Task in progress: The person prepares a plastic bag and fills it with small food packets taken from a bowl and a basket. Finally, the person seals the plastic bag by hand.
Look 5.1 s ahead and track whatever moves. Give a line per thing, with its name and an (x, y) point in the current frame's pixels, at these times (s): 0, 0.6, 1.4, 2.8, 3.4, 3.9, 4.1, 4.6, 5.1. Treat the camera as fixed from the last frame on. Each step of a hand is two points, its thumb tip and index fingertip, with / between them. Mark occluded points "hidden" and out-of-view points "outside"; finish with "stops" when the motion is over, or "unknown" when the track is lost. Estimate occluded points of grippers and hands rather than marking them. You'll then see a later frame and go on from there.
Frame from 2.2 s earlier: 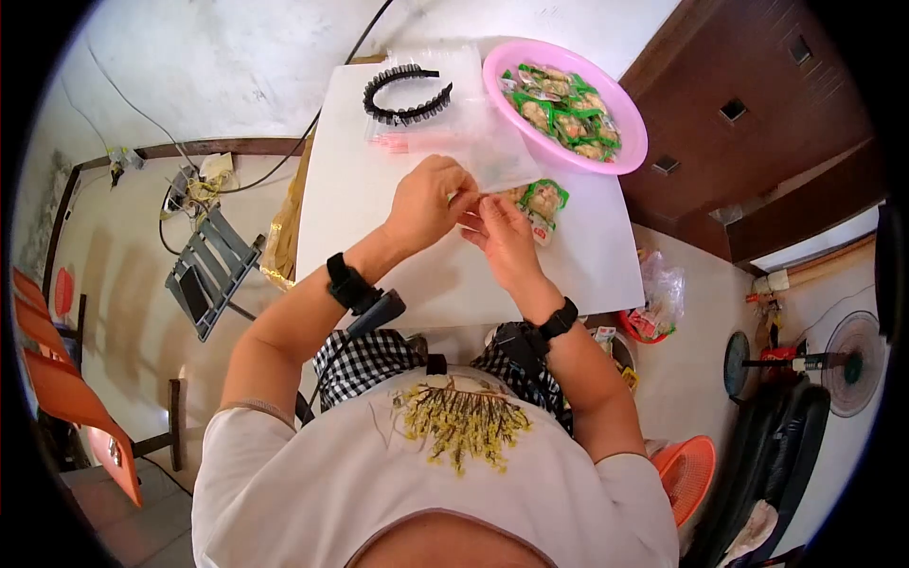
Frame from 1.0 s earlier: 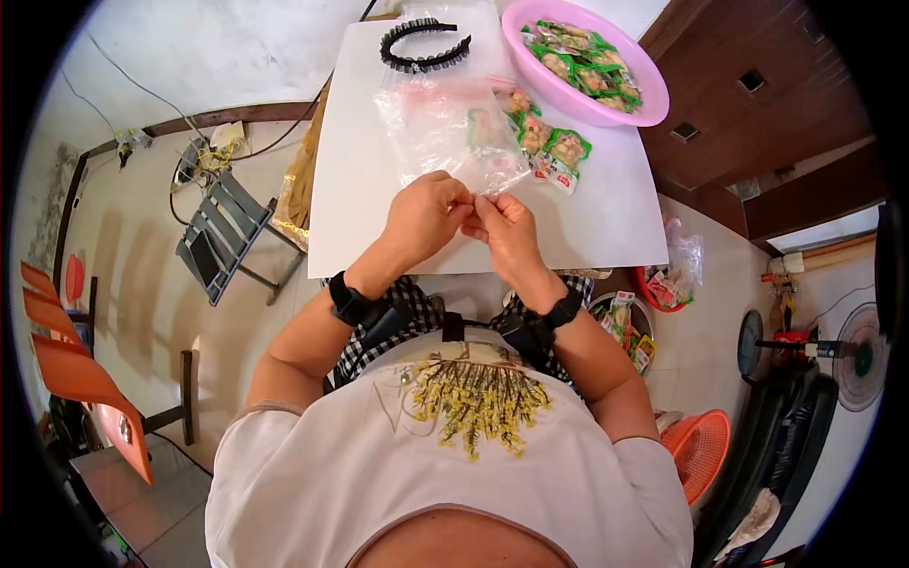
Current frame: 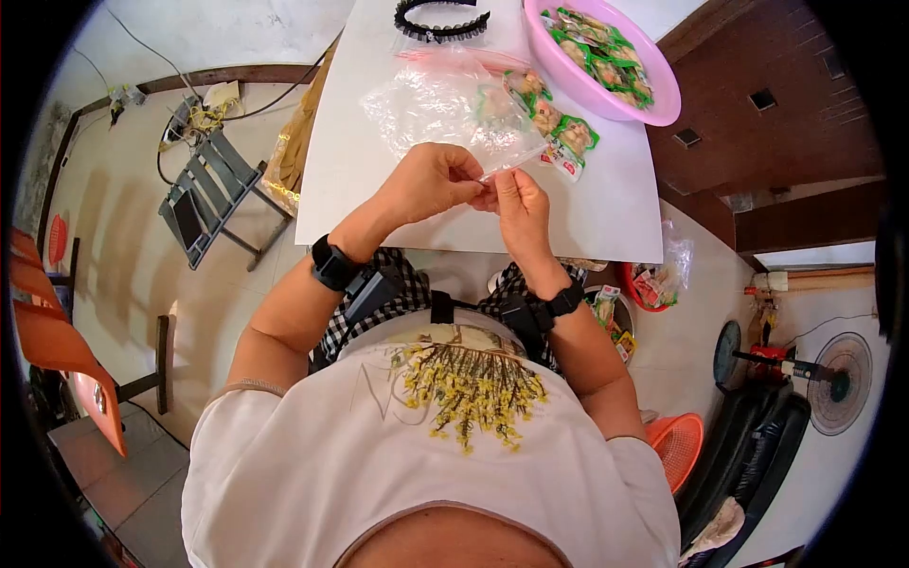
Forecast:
clear zip plastic bag: (452, 119) (442, 118) (450, 137) (555, 170) (551, 173) (592, 195) (626, 208) (625, 202) (632, 208)
green snack packet: (496, 106) (496, 106) (496, 106) (480, 109) (475, 226) (530, 229) (557, 220) (579, 204) (606, 195)
left hand: (475, 182)/(474, 184) (475, 182)/(476, 186) (453, 151)/(454, 147) (474, 126)/(462, 95) (463, 239)/(476, 213) (522, 251)/(531, 233) (543, 243)/(554, 224) (564, 226)/(565, 192) (581, 209)/(604, 196)
right hand: (497, 171)/(482, 181) (484, 176)/(483, 184) (491, 190)/(497, 189) (565, 228)/(568, 223) (550, 210)/(555, 216) (564, 241)/(563, 229) (575, 247)/(574, 234) (605, 241)/(606, 238) (611, 235)/(627, 212)

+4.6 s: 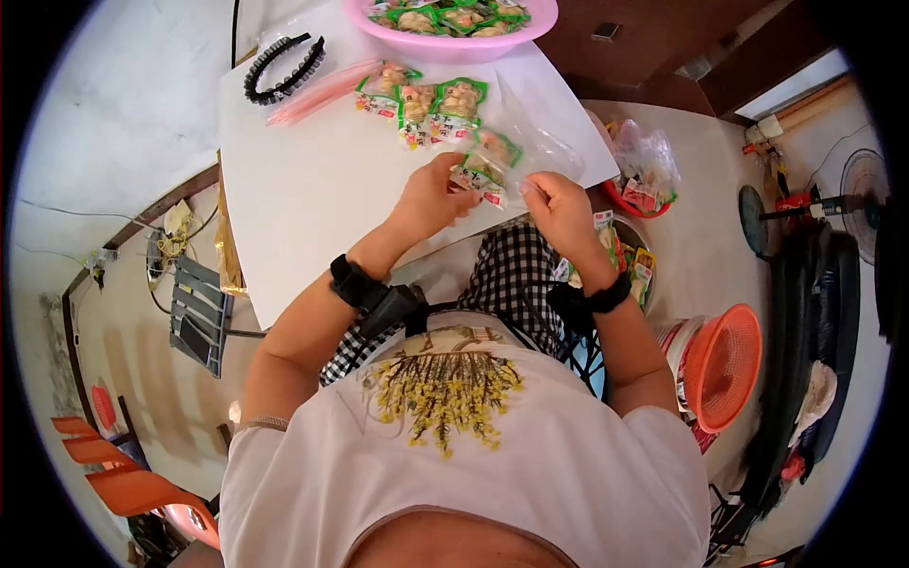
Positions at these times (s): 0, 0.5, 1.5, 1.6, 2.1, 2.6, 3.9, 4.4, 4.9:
clear zip plastic bag: (528, 139) (541, 141) (531, 135) (530, 131) (541, 121) (540, 127) (524, 135) stops
green snack packet: (487, 165) (516, 138) (510, 132) (511, 127) (519, 111) (518, 100) stops
green snack packet: (457, 108) (457, 108) (457, 108) (457, 108) (457, 108) (457, 108) (465, 98) (444, 108) (512, 201)
left hand: (474, 198)/(464, 163) (485, 171)/(501, 145) (521, 187)/(517, 173) (521, 187)/(520, 169) (524, 165)/(527, 154) (508, 141)/(514, 132) (461, 123)/(439, 93) (444, 133)/(426, 106) (498, 216)/(500, 204)
right hand: (526, 190)/(529, 185) (532, 180)/(541, 146) (560, 178)/(557, 166) (556, 179)/(554, 168) (558, 180)/(560, 170) (506, 194)/(503, 186) (545, 189)/(550, 178) (554, 182)/(561, 179) (552, 179)/(555, 175)

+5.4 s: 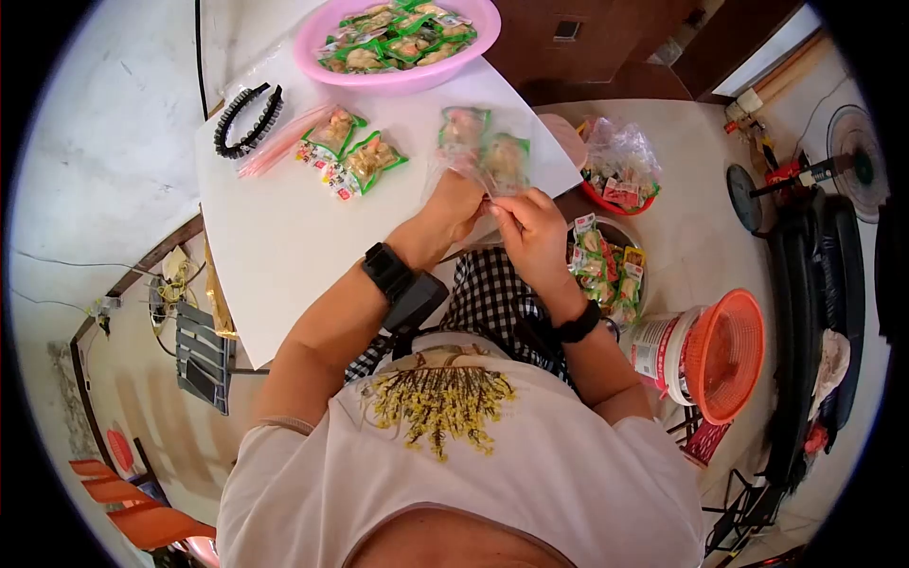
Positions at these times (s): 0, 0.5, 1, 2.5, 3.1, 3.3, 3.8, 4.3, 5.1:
clear zip plastic bag: (480, 159) (473, 156) (460, 167) (461, 145) (460, 140) (461, 139) (446, 180) (443, 176) (434, 179)
green snack packet: (504, 160) (504, 140) (503, 141) (503, 141) (503, 141) (503, 141) (479, 173) (482, 171) (464, 178)
green snack packet: (364, 163) (364, 163) (375, 155) (447, 137) (454, 129) (457, 130) (443, 166) (437, 160) (422, 153)
left hand: (496, 173)/(499, 156) (495, 190)/(505, 180) (366, 174)/(358, 149) (462, 145)/(447, 118) (452, 136)/(453, 111) (446, 143)/(438, 118) (430, 208)/(436, 173) (422, 163)/(428, 144) (429, 186)/(434, 163)
right hand: (496, 210)/(499, 204) (497, 215)/(500, 209) (487, 218)/(491, 213) (474, 196)/(469, 186) (466, 197)/(461, 188) (471, 190)/(466, 183) (477, 140)/(479, 122) (461, 127)/(455, 126) (445, 148)/(449, 126)

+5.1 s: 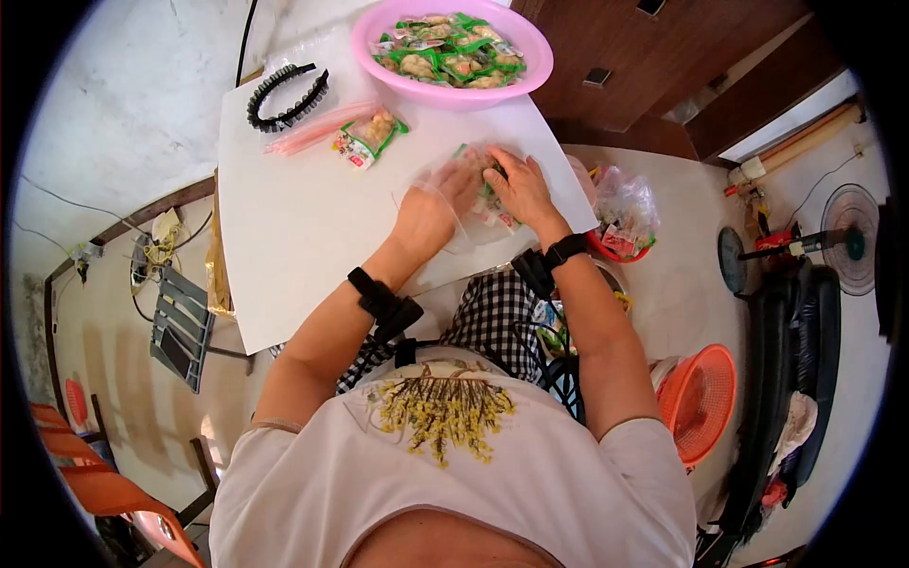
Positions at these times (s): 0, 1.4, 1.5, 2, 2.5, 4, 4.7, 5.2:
clear zip plastic bag: (469, 199) (468, 203) (462, 203) (457, 198) (450, 208) (465, 202) (476, 205) (462, 203)
green snack packet: hidden (475, 157) (470, 157) (452, 163) stops
green snack packet: (493, 203) (504, 188) stops
green snack packet: (368, 138) (368, 138) (368, 138) (368, 138) (374, 141) (437, 220) (492, 201) (485, 200)
left hand: (466, 205)/(475, 185) (467, 193)/(476, 157) (462, 195)/(470, 157) (381, 191)/(380, 187) (360, 150)/(357, 142) (413, 229)/(421, 217) (465, 219)/(470, 230) (472, 219)/(478, 221)
right hand: (484, 171)/(489, 151) (451, 249)/(449, 193) (456, 248)/(462, 192) (467, 247)/(473, 201) (463, 261)/(473, 252) (469, 253)/(475, 247) (462, 262)/(468, 257) (471, 270)/(467, 258)

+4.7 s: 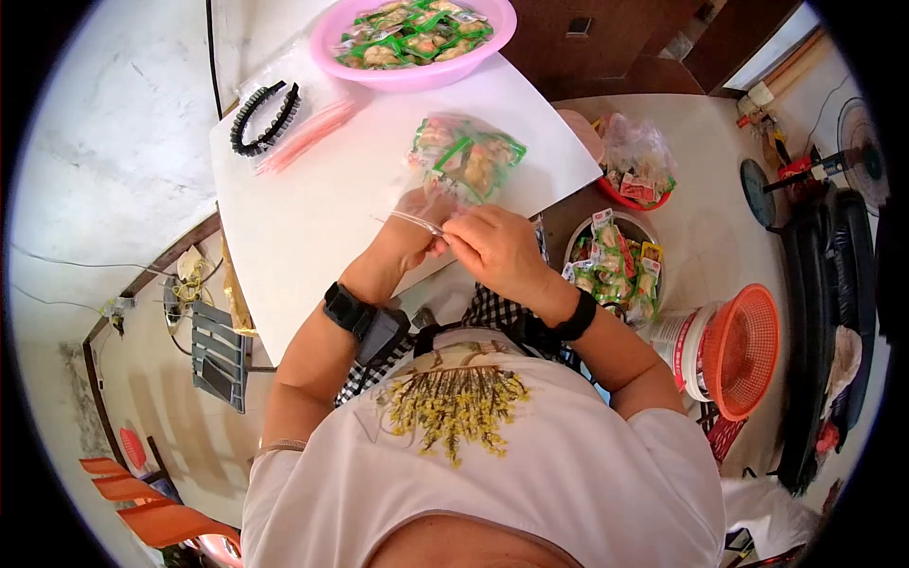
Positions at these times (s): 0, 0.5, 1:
clear zip plastic bag: (452, 177) (439, 179) (428, 192)
green snack packet: (472, 170) (464, 170) (443, 181)
left hand: (452, 195)/(460, 204) (459, 192)/(468, 194) (371, 251)/(378, 236)
right hand: (450, 239)/(454, 233) (464, 245)/(456, 234) (458, 266)/(451, 259)

